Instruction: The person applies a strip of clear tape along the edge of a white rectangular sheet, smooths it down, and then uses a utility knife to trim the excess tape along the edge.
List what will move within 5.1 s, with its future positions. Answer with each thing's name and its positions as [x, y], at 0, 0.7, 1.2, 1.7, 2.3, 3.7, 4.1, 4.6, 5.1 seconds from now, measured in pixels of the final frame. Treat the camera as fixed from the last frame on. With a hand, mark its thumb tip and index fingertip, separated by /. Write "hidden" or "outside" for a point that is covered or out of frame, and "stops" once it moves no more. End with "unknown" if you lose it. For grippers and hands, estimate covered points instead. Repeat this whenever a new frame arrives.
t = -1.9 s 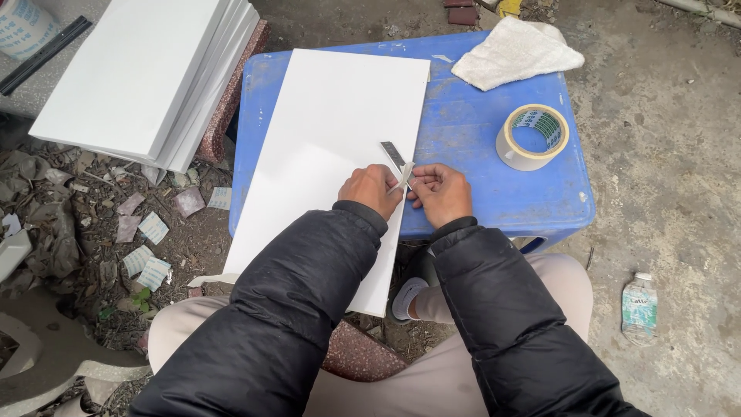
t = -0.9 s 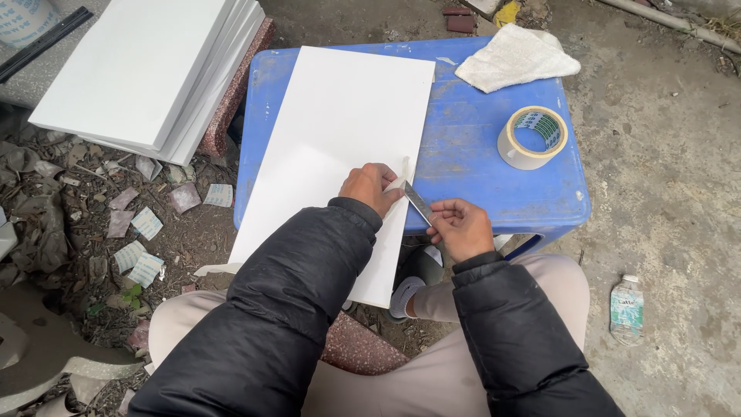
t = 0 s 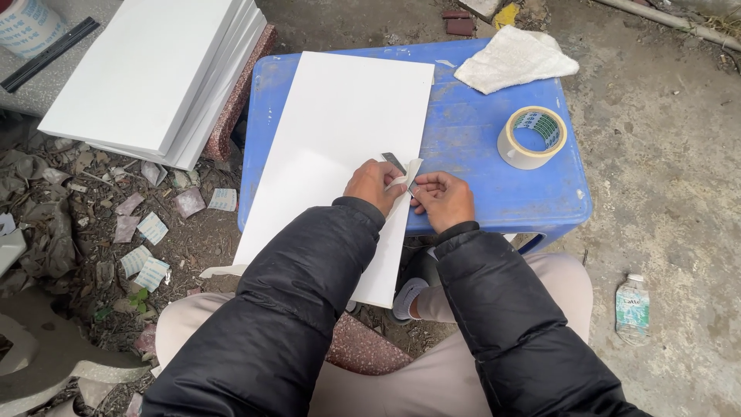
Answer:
dark utility knife blade: [405, 177] [412, 205] [424, 201] [406, 185] [409, 195] [407, 203] [412, 224] [425, 209] [415, 191]
strip of tape: [406, 177] [407, 179] [404, 180] [404, 180] [408, 177] [410, 179] [411, 181] [400, 191] [389, 187]
left hand: [400, 187]/[397, 180] [402, 186]/[398, 178] [400, 192]/[399, 179] [399, 187]/[397, 180] [400, 181]/[398, 182] [401, 181]/[400, 181] [403, 184]/[402, 182] [385, 205]/[384, 180] [377, 202]/[370, 200]
right hand: [415, 191]/[416, 184] [417, 211]/[419, 205] [432, 212]/[435, 202] [416, 196]/[416, 190] [414, 195]/[415, 189] [412, 206]/[413, 199] [424, 233]/[422, 227] [437, 216]/[436, 204] [425, 199]/[427, 192]

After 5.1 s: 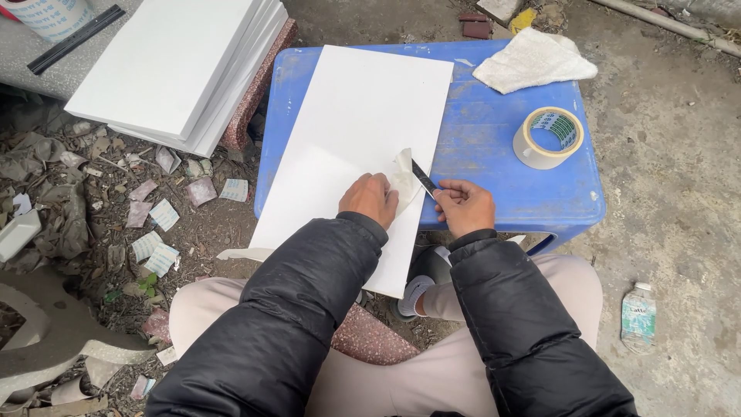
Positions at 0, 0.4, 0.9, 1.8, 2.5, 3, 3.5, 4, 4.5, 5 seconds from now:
white rectangular sheet: [355, 163] [355, 163] [355, 163] [355, 163] [355, 163] [355, 163] [353, 164] [364, 167] [378, 159] [378, 155]
dark utility knife blade: [430, 185] [419, 191] [419, 204] [418, 220] [420, 207] [416, 207] [436, 219] [454, 207] [489, 201] [484, 199]
strip of tape: [404, 181] [407, 181] [412, 191] [408, 196] [389, 204] [382, 199] [330, 265] [330, 265] [330, 265] [469, 172]
left hand: [391, 194]/[385, 193] [394, 191]/[390, 190] [403, 185]/[402, 190] [405, 187]/[405, 191] [393, 206]/[398, 187] [392, 210]/[400, 182] [255, 206]/[254, 216] [285, 252]/[289, 259] [404, 232]/[377, 202] [438, 195]/[449, 175]
right hand: [439, 193]/[441, 187] [426, 199]/[428, 191] [424, 201]/[429, 198] [427, 230]/[429, 224] [427, 211]/[431, 204] [425, 222]/[426, 215] [435, 243]/[439, 233] [456, 230]/[459, 222] [499, 215]/[504, 210] [489, 216]/[493, 214]

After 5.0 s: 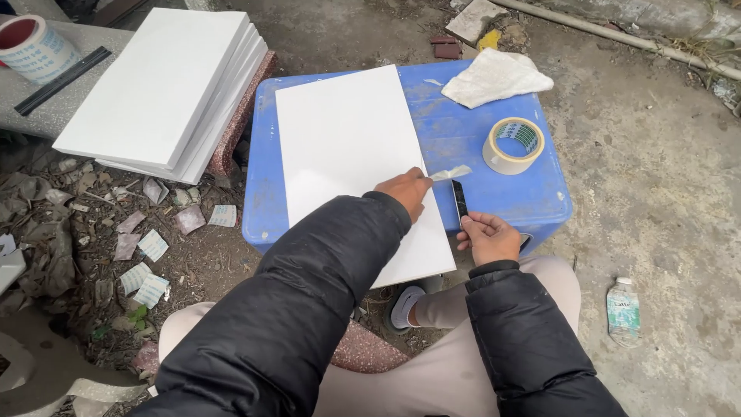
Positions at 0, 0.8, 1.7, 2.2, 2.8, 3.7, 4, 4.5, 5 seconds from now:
dark utility knife blade: [461, 205] [436, 196] [428, 195] [428, 196] [434, 214] [435, 187] [425, 190] [422, 195] [422, 206]
strip of tape: [435, 177] [426, 178] [424, 174] [426, 173] [416, 181] [407, 174] [411, 166] [412, 167] [410, 174]
left hand: [418, 204]/[426, 185] [409, 199]/[420, 175] [408, 198]/[418, 175] [411, 198]/[423, 174] [406, 199]/[419, 174] [407, 193]/[407, 176] [410, 192]/[412, 178] [410, 192]/[414, 175] [402, 194]/[411, 174]
right hand: [466, 221]/[470, 219] [444, 201]/[446, 197] [440, 197]/[438, 192] [436, 197]/[434, 193] [451, 224]/[448, 218] [446, 202]/[446, 193] [436, 200]/[436, 193] [432, 200]/[430, 194] [429, 211]/[428, 206]

